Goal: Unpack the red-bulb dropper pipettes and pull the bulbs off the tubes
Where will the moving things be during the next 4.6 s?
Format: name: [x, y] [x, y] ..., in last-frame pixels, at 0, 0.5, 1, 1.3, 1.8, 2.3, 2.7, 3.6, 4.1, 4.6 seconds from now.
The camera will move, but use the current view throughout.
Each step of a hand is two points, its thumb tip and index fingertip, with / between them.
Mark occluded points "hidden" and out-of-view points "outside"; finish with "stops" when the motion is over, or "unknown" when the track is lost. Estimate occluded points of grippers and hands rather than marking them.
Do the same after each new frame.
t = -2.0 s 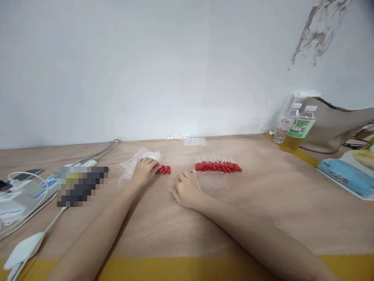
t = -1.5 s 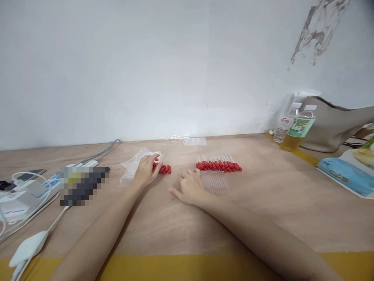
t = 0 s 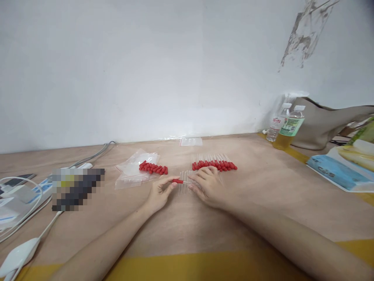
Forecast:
red rubber pipette bulb: [178, 181] [184, 191] [170, 183] [161, 179] [141, 156] [141, 163] hidden hidden hidden hidden
clear pipette tube: [189, 183] [190, 191] [187, 196] [198, 173] [178, 174] hidden hidden hidden hidden hidden
red rubber pipette bulb: hidden hidden hidden hidden hidden hidden hidden [194, 165] [187, 160] [183, 186]
clear pipette tube: hidden hidden hidden hidden hidden hidden hidden hidden [193, 154] [196, 185]
left hand: [176, 183]/[179, 178] [185, 193]/[187, 190] [181, 191]/[176, 202] [157, 176]/[160, 184] [143, 158]/[141, 154] [149, 160]/[145, 162] [145, 152]/[141, 156] [201, 169]/[195, 166] [187, 162]/[186, 159] [177, 191]/[177, 183]
right hand: [191, 186]/[189, 179] [191, 190]/[195, 196] [196, 195]/[194, 196] [204, 179]/[198, 175] [180, 181]/[178, 181] [168, 193]/[174, 187] [167, 199]/[177, 189] [205, 179]/[211, 187] [206, 178]/[207, 180] [199, 186]/[196, 181]

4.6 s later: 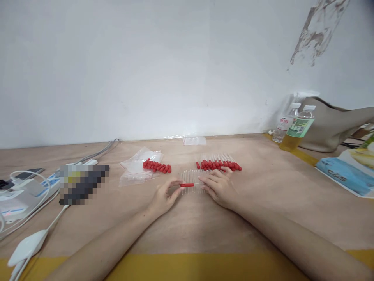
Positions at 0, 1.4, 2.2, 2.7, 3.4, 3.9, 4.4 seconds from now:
red rubber pipette bulb: [186, 185] hidden [145, 153] [158, 162] [154, 163] hidden hidden
clear pipette tube: [199, 184] [195, 200] [193, 167] [176, 180] hidden hidden hidden
red rubber pipette bulb: [198, 165] [198, 165] [198, 165] [198, 165] [198, 165] [198, 165] [189, 157]
left hand: [181, 189]/[181, 182] [190, 199]/[185, 206] [148, 155]/[151, 154] [160, 162]/[161, 162] [162, 158]/[160, 153] [195, 162]/[191, 165] [191, 157]/[188, 160]
right hand: [203, 186]/[199, 181] [206, 198]/[200, 198] [194, 170]/[190, 170] [171, 190]/[174, 187] [167, 198]/[176, 187] [208, 183]/[207, 185] [214, 179]/[211, 175]

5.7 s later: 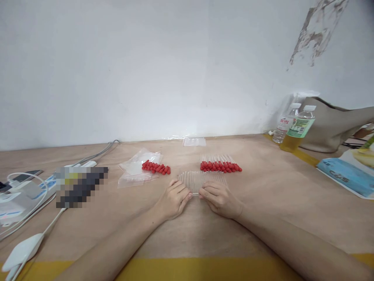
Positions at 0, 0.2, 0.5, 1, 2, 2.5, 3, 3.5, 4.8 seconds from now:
red rubber pipette bulb: [191, 194] [191, 195] [166, 176] [140, 156] [142, 164] stops
clear pipette tube: [196, 194] [197, 195] [204, 187] [185, 177] hidden hidden hidden hidden hidden
red rubber pipette bulb: hidden hidden hidden hidden hidden [202, 163] [194, 157] [188, 188] hidden
clear pipette tube: hidden hidden hidden hidden hidden hidden [201, 151] [202, 184] [207, 190]
left hand: [190, 195]/[189, 198] [189, 194]/[188, 200] [178, 190]/[177, 198] [140, 156]/[139, 152] [139, 152]/[140, 153] [203, 167]/[202, 163] [197, 159]/[198, 158] [185, 191]/[188, 188] [182, 193]/[181, 197]
right hand: [203, 195]/[199, 196] [204, 196]/[199, 196] [215, 190]/[208, 188] [190, 180]/[185, 179] [164, 199]/[175, 192] [208, 188]/[214, 196] [209, 187]/[216, 196] [205, 189]/[203, 176] [212, 193]/[207, 190]

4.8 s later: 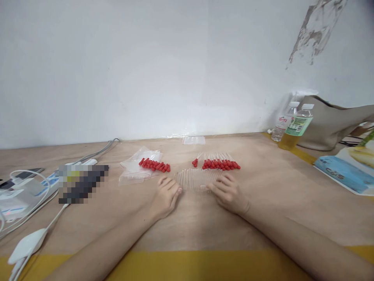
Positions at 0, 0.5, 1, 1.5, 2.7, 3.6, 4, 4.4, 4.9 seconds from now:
clear pipette tube: [206, 187] [192, 175] [173, 186] hidden hidden hidden hidden hidden hidden
red rubber pipette bulb: [195, 162] [195, 162] [195, 162] [195, 162] [193, 160] [191, 190] [194, 195] [192, 199] [178, 189]
clear pipette tube: [200, 155] [200, 155] [200, 155] [200, 155] [198, 157] [201, 190] [199, 196] [198, 199] [207, 186]
left hand: [181, 190]/[180, 194] [146, 158]/[148, 153] [149, 156]/[146, 154] [147, 154]/[148, 158] [191, 160]/[191, 157] [191, 194]/[196, 186] [194, 196]/[189, 198] [193, 199]/[188, 203] [178, 188]/[178, 193]
right hand: [210, 189]/[205, 187] [197, 180]/[191, 176] [172, 185]/[175, 185] [161, 200]/[170, 190] [208, 184]/[209, 187] [201, 191]/[198, 188] [200, 195]/[202, 198] [204, 197]/[202, 197] [217, 189]/[207, 185]

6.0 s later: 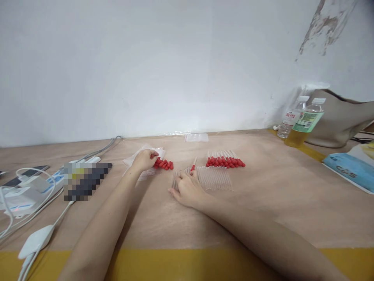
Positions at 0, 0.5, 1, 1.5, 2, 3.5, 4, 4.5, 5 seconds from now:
red rubber pipette bulb: [193, 169] [189, 165] [192, 169] [196, 167] [197, 192] [155, 150] [159, 158] hidden hidden
clear pipette tube: [195, 161] [195, 160] [194, 159] [207, 165] [203, 192] [184, 169] [175, 175] hidden hidden
left hand: [156, 158]/[159, 157] [164, 176]/[162, 171] [182, 193]/[179, 181] [183, 186]/[180, 179] [195, 195]/[199, 189] [156, 151]/[157, 146] [165, 158]/[162, 158] [162, 151]/[162, 158] [173, 159]/[174, 159]
right hand: [170, 189]/[177, 184] [188, 171]/[188, 169] [193, 163]/[193, 166] [211, 168]/[201, 165] [202, 193]/[201, 192] [189, 174]/[184, 173] [164, 189]/[171, 186] [161, 194]/[173, 186] [206, 160]/[210, 155]

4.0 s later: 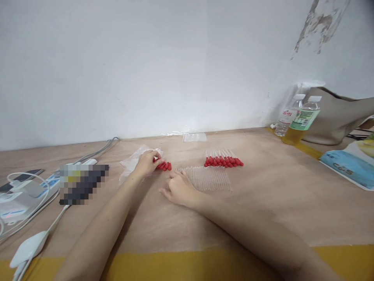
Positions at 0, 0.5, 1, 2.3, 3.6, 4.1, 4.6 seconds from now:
red rubber pipette bulb: hidden hidden [209, 158] [206, 179] hidden [240, 166] [236, 167]
clear pipette tube: hidden hidden hidden [195, 179] [189, 187] [169, 175] [173, 180]
left hand: [163, 159]/[160, 160] [160, 152]/[159, 159] [171, 160]/[172, 160] [190, 186]/[193, 176] [181, 187]/[178, 197] [167, 177]/[170, 173] [173, 179]/[174, 179]
right hand: [162, 190]/[169, 188] [160, 196]/[171, 188] [204, 161]/[208, 155] [212, 182]/[205, 179] [215, 184]/[208, 183] [237, 169]/[239, 170] [232, 170]/[234, 171]

